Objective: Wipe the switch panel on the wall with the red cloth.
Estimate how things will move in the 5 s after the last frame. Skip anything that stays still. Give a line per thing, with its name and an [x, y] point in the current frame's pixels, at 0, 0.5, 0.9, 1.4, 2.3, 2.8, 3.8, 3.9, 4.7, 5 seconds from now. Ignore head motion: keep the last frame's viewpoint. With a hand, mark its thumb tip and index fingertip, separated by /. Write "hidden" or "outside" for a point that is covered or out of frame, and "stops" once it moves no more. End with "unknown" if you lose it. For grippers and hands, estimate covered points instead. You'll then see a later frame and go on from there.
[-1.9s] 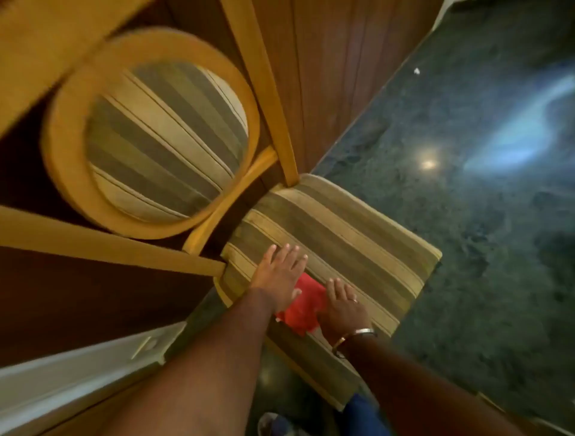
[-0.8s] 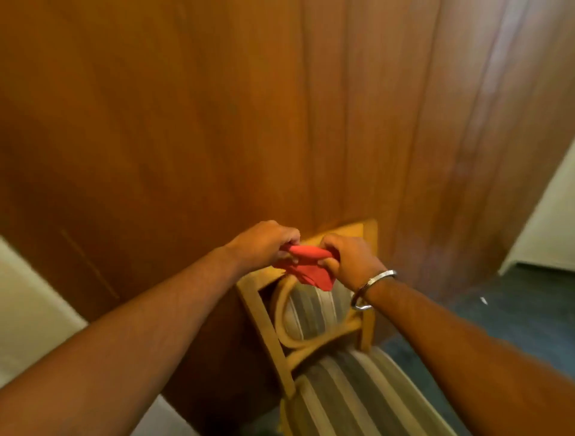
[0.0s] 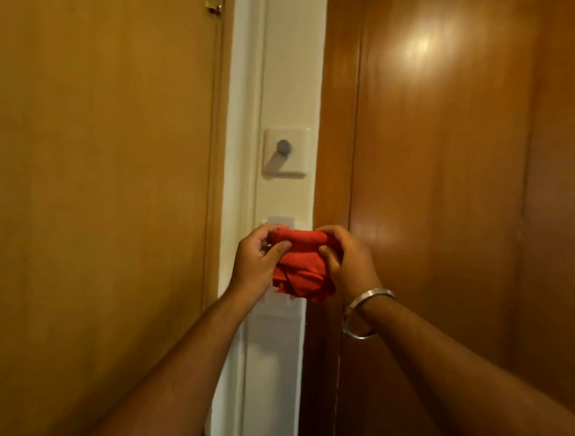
red cloth: [303, 263] [284, 253] [270, 254] [269, 259] [277, 250] [287, 275] [298, 253] [301, 270] stops
left hand: [289, 239]/[288, 226] [266, 245]/[250, 227] [283, 291]/[252, 250] stops
right hand: [319, 248]/[313, 233] [286, 259]/[288, 228] [271, 276]/[271, 237] [288, 280]/[269, 251] [299, 267]/[281, 234] [319, 297]/[288, 267] [313, 273]/[302, 240] [320, 287]/[305, 254] [323, 292]/[304, 260] [324, 286]/[301, 260]

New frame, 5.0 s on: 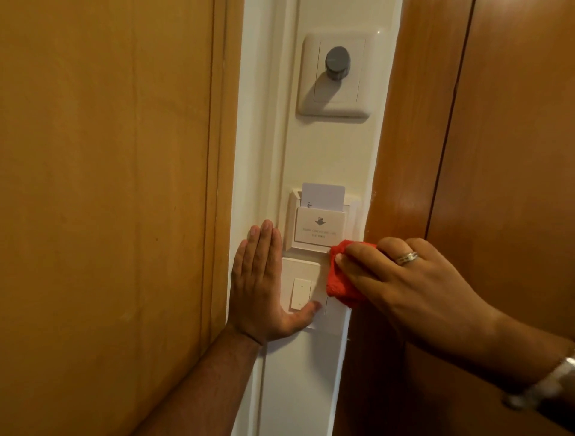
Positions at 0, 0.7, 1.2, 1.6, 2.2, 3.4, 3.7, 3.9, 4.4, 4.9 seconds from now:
red cloth: [345, 273] [281, 261] [269, 229] [306, 242] [349, 233] [322, 255] [345, 244] [323, 276] [307, 242] [328, 273]
right hand: [384, 294]/[351, 252] [311, 282]/[281, 245] [297, 256]/[276, 219] [336, 272]/[310, 222] [365, 263]/[351, 211] [354, 283]/[325, 231] [362, 277]/[351, 220] [347, 309]/[327, 256] [334, 283]/[314, 229] [353, 298]/[322, 246]

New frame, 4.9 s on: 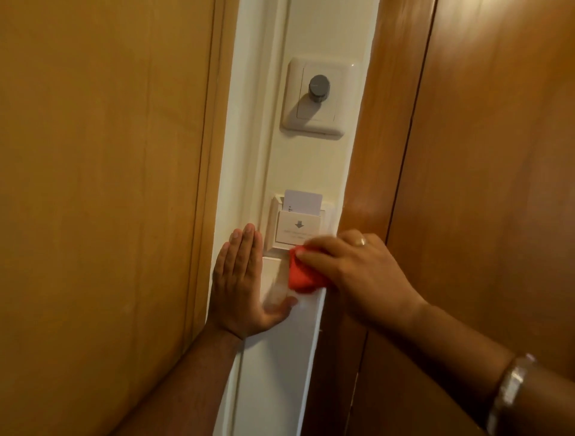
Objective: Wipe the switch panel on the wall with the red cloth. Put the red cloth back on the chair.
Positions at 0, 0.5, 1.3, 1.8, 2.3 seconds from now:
red cloth: [306, 271] [330, 288] outside outside outside
left hand: [296, 290]/[255, 230] [295, 265]/[281, 213] outside outside outside
right hand: [327, 292]/[302, 246] [345, 313]/[323, 262] outside outside outside

